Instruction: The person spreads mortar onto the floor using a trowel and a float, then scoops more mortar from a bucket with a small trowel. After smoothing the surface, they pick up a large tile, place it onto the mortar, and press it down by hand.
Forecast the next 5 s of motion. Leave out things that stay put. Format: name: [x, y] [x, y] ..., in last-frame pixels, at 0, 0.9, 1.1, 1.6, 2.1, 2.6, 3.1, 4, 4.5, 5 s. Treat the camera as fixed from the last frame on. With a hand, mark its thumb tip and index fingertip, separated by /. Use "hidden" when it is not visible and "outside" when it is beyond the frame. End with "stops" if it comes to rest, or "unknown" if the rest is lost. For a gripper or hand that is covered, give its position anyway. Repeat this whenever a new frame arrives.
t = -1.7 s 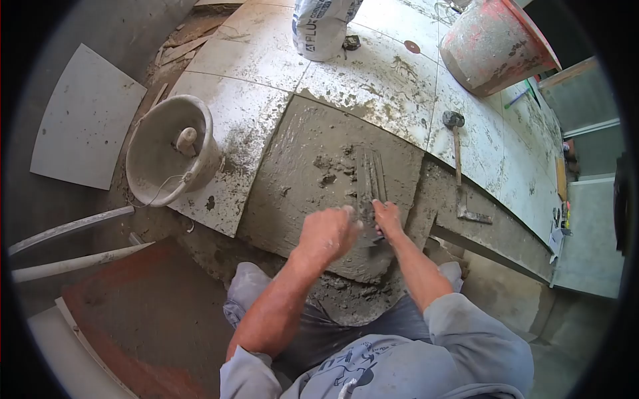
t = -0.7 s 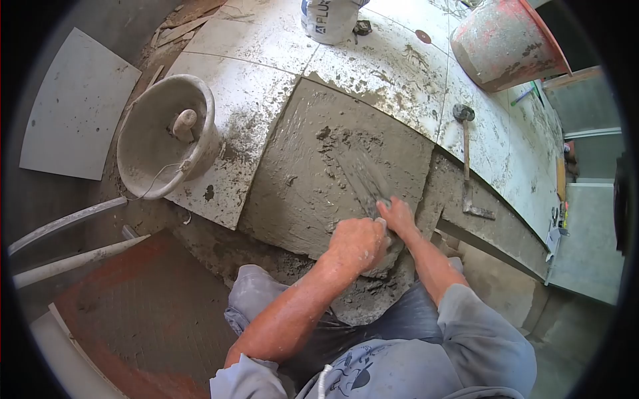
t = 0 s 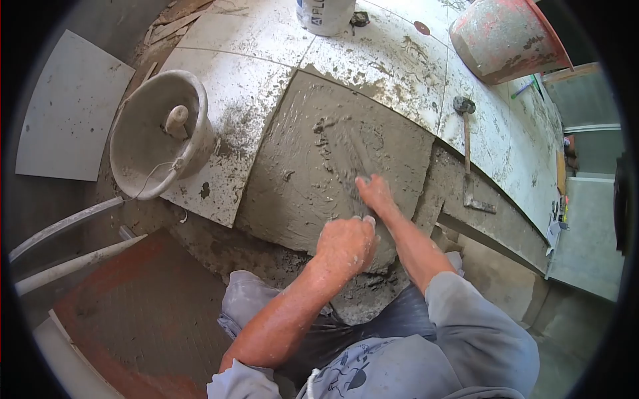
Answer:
rectangular mortar float: [355, 168] [386, 175] [349, 160] [314, 190] [316, 149] [296, 202] [279, 227] [323, 188] [323, 131] [337, 123]
left hand: [376, 239]/[363, 231] [349, 231]/[334, 224] [336, 233]/[323, 228] [337, 235]/[323, 229] [354, 236]/[342, 230] [346, 239]/[339, 232] [341, 238]/[338, 234] [346, 237]/[340, 231] [356, 237]/[343, 230] [364, 237]/[351, 231]
right hand: [361, 185]/[373, 185] [389, 185]/[391, 197] [355, 154]/[362, 168] [333, 198]/[346, 193] [327, 155]/[343, 150] [312, 203]/[325, 197] [294, 230]/[311, 219] [335, 197]/[350, 194] [336, 141]/[351, 138] [349, 125]/[360, 124]

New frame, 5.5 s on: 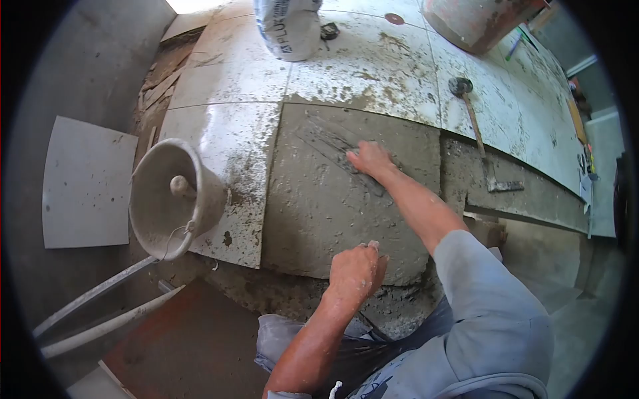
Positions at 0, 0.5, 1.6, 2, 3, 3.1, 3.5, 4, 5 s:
rectangular mortar float: [339, 152] [407, 181] [411, 235] [348, 227] [347, 224] [347, 246] [355, 244] [402, 172] [332, 151]
left hand: [384, 260]/[370, 254] [386, 261]/[373, 254] [324, 228]/[312, 222] [327, 228]/[316, 221] [323, 226]/[312, 220] [322, 223]/[311, 217] [319, 223]/[309, 219] [331, 217]/[321, 212] [334, 229]/[325, 224]
right hand: [352, 156]/[364, 151] [411, 190]/[420, 190] [412, 237]/[423, 235] [362, 230]/[373, 224] [365, 231]/[376, 231] [358, 251]/[370, 248] [366, 251]/[379, 244] [401, 174]/[413, 176] [341, 149]/[355, 147]

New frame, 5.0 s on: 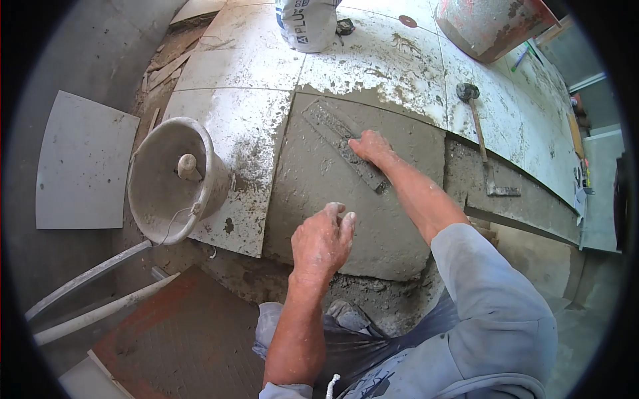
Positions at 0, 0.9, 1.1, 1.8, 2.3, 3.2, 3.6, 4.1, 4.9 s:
rectangular mortar float: [342, 143] [387, 149] [434, 170] [433, 181] [376, 256] [379, 213] [416, 207] [395, 233] [378, 181]
left hand: [351, 217]/[340, 212] [378, 208]/[366, 204] [377, 206]/[365, 202] [369, 205]/[355, 202] [350, 194]/[338, 190] [342, 192]/[332, 189] [335, 195]/[324, 192] [334, 193]/[324, 189] [324, 201]/[314, 194]
right hand: [352, 142]/[364, 141] [390, 157]/[398, 157] [433, 175]/[442, 178] [434, 185]/[435, 199] [387, 263]/[398, 258] [385, 216]/[398, 212] [416, 214]/[426, 216] [404, 240]/[417, 236] [388, 189]/[400, 188]

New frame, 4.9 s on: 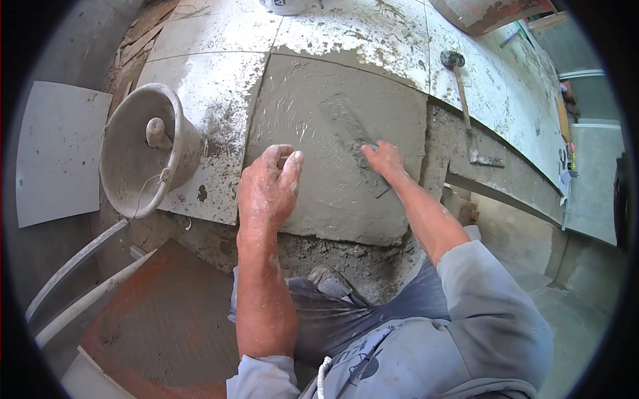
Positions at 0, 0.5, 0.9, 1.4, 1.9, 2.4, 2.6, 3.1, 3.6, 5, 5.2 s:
rectangular mortar float: [356, 142] [380, 164] [346, 208] [367, 117] [350, 217] [398, 173] [402, 156] [389, 152] [386, 161] [355, 120] [263, 118]
left hand: [297, 156]/[287, 151] [288, 152]/[279, 147] [282, 150]/[274, 147] [294, 148]/[284, 144] [305, 136]/[295, 135] [291, 134]/[283, 134] [289, 136]/[280, 134] [301, 136]/[290, 132] [305, 136]/[294, 134] [278, 159]/[291, 175] [208, 163]/[258, 168]
right hand: [367, 150]/[380, 150] [390, 175]/[403, 171] [360, 211]/[375, 207] [370, 122]/[384, 123] [367, 221]/[377, 224] [408, 174]/[408, 196] [410, 161]/[409, 178] [394, 155]/[392, 173] [400, 163]/[399, 182] [329, 128]/[293, 138] [248, 132]/[233, 125]

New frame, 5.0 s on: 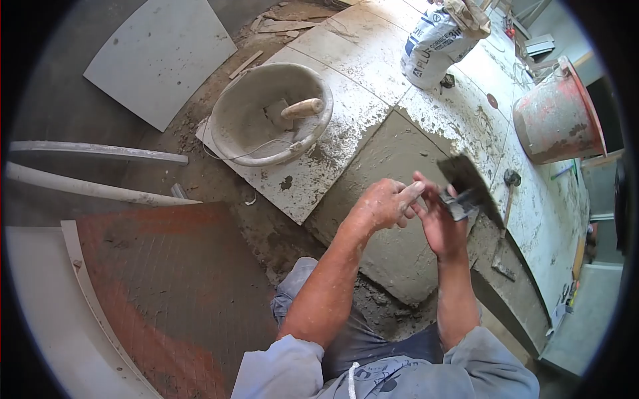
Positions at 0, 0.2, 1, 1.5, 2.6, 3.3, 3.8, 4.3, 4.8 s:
rectangular mortar float: [469, 192] [442, 163] [206, 176] [184, 190] [201, 173] [216, 166] stops
small trowel with wooden handle: [290, 113] [290, 113] [286, 121] [283, 127] [414, 143] [411, 143] [413, 143] [419, 151] [429, 156]
left hand: [418, 190]/[409, 206] [404, 165]/[414, 188] [226, 184]/[222, 174] [195, 191]/[197, 181] [215, 173]/[217, 165] [230, 167]/[232, 160] stops
right hand: [452, 189]/[428, 183] [425, 164]/[407, 152] [292, 121]/[292, 116] [296, 124]/[305, 118] [425, 173]/[431, 174] [425, 166]/[430, 165] [428, 166]/[433, 166] [433, 173]/[437, 175] [441, 179]/[445, 179]

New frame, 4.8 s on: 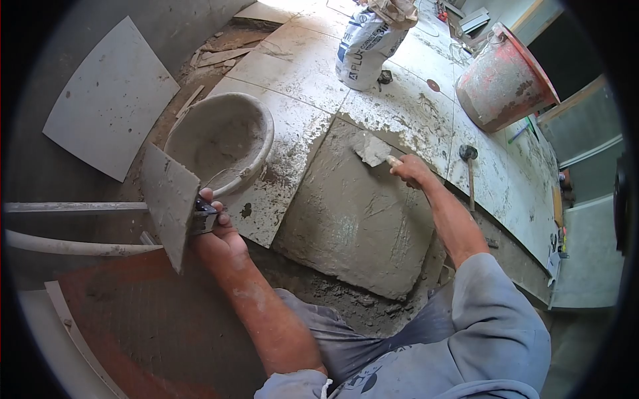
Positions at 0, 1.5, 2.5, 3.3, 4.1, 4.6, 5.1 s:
rectangular mortar float: [172, 204] [174, 208] [397, 159] [360, 166] [353, 174] [351, 196] [349, 162]
small trowel with wooden handle: [377, 153] [235, 146] [249, 155] stops
left hand: [186, 203]/[188, 195] [187, 207]/[184, 198] [363, 185]/[362, 164] [320, 166]/[305, 154] unknown
right hand: [393, 171]/[398, 170] [257, 142]/[265, 144] [419, 198]/[398, 178] [364, 165]/[371, 174] [354, 179]/[365, 185] [360, 200]/[371, 203] [347, 158]/[354, 169]

